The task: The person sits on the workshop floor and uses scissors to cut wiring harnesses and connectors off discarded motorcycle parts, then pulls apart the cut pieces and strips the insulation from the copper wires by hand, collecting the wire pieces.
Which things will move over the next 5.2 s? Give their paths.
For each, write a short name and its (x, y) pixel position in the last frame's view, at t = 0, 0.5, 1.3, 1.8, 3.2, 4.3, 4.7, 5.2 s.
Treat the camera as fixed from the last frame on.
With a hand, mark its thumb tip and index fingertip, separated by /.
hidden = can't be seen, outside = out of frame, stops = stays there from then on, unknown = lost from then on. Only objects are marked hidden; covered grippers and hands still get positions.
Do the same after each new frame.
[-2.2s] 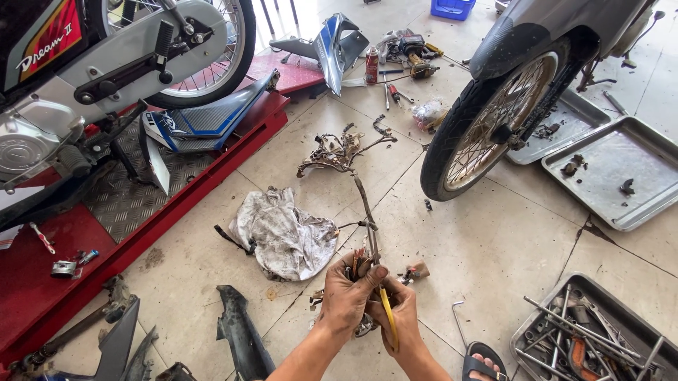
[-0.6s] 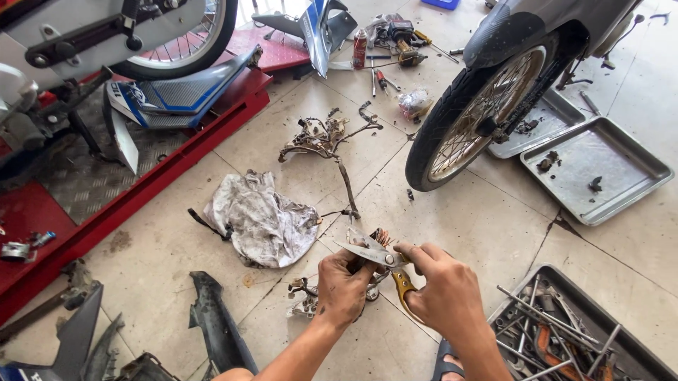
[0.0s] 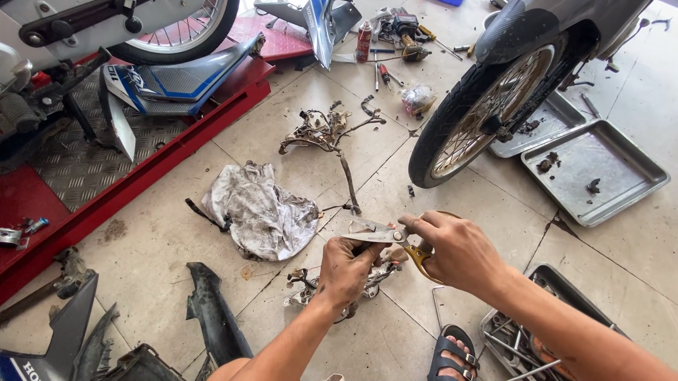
yellow-handled scissors: (400, 238) (415, 231) (422, 231) (413, 239) (437, 243) (469, 244) (432, 243) (464, 244)
white instrument cluster with wiring harness: (339, 288) (354, 285) (356, 289) (353, 288) (360, 286) (364, 290) (355, 283) (357, 281)
left hand: (393, 236)/(387, 265) (378, 248)/(373, 231) (372, 248)/(371, 240) (370, 244)/(366, 237) (372, 245)/(371, 240) (377, 258)/(377, 250) (368, 249)/(365, 246) (375, 248)/(374, 238)
right hand: (430, 251)/(404, 226) (405, 251)/(398, 223) (410, 246)/(395, 223) (406, 253)/(388, 225) (414, 252)/(396, 216) (420, 245)/(400, 224) (413, 268)/(393, 226) (416, 250)/(400, 224)

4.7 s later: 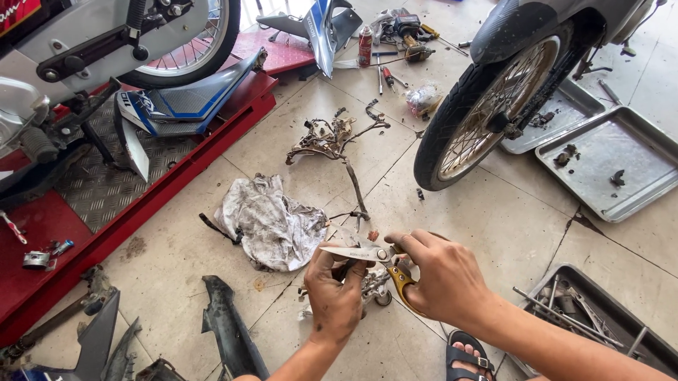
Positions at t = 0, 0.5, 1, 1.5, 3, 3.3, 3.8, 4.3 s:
yellow-handled scissors: (385, 256) (396, 253) (401, 257) (396, 259) (423, 218) (436, 268) (413, 325) (413, 325)
white instrument cluster with wiring harness: (355, 291) (356, 289) (368, 297) (362, 299) (371, 295) (372, 292) (370, 298) (360, 295)
left hand: (368, 257)/(363, 255) (374, 257)/(373, 247) (378, 262)/(380, 256) (391, 261)/(362, 272) (390, 262)/(368, 263) (364, 260)/(364, 252) (362, 261)/(361, 248) (354, 254)/(358, 242)
right hand: (415, 276)/(393, 234) (416, 258)/(399, 232) (423, 270)/(398, 250) (397, 281)/(386, 256) (404, 232)/(400, 220) (430, 278)/(440, 274) (419, 275)/(422, 272) (385, 267)/(378, 265)

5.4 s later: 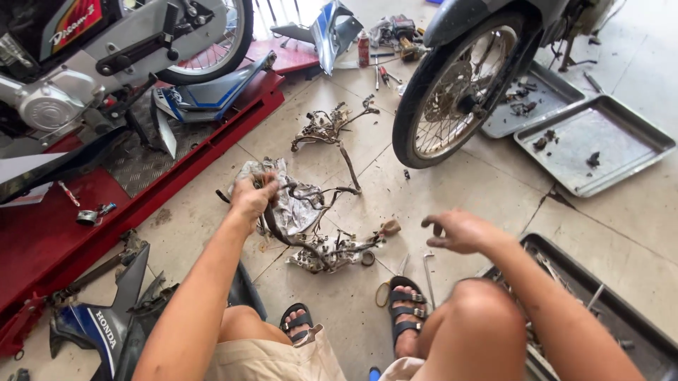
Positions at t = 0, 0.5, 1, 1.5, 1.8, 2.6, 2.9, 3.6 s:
white instrument cluster with wiring harness: (326, 252) (318, 226) (290, 223) (290, 217) (291, 216) (281, 205) (288, 238) (276, 176)
beige connector with cut wires: (388, 229) (388, 229) (388, 229) (388, 229) (376, 227) (356, 265) (330, 291) hidden
left hand: (279, 181)/(275, 178) (288, 213)/(287, 217) (256, 214)/(260, 206) (249, 171)/(257, 176) (256, 197)/(258, 205) (277, 203)/(287, 191) (264, 199)/(279, 183) (259, 173)/(269, 148)
right hand: (430, 244)/(430, 231) (395, 263)/(390, 254) (313, 277)/(307, 259) (321, 267)/(305, 246) (346, 224)/(340, 222) (337, 253)/(337, 256) (316, 281)/(323, 282) (291, 235)/(299, 215)

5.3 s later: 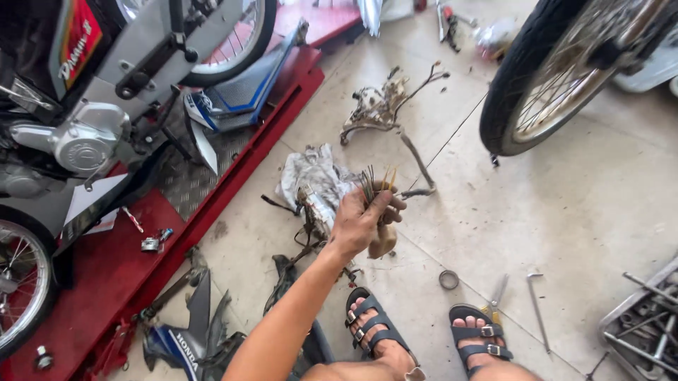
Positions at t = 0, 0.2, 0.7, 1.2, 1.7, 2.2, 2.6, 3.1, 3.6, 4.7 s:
yellow-handled scissors: (493, 306) (493, 306) (493, 306) (479, 337) (494, 349) (387, 270) (426, 316) (443, 257) (451, 245) (450, 248)
beige connector with cut wires: (381, 228) (350, 232) (349, 255) (356, 247) (351, 246) (349, 247) (349, 255) (373, 247) (380, 241) (377, 237)
left hand: (389, 190)/(394, 189) (368, 197)/(368, 189) (347, 213)/(346, 206) (346, 211)/(341, 197) (353, 193)/(352, 188) (350, 199)/(354, 197) (359, 220)/(364, 216) (391, 226)/(396, 223) (401, 227)/(405, 220) (408, 233)/(405, 234)

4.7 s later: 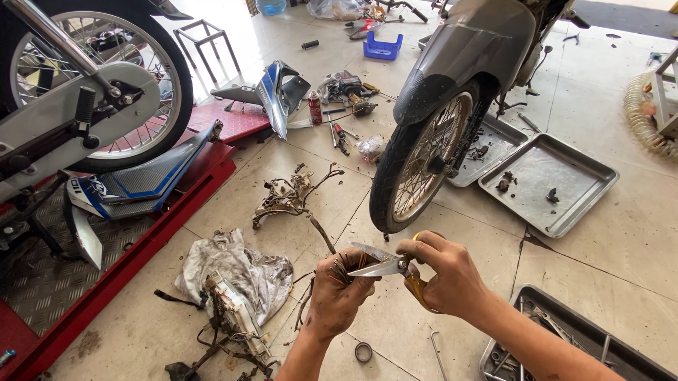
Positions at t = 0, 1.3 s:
right hand: (407, 267)/(397, 250) (395, 287)/(388, 271)

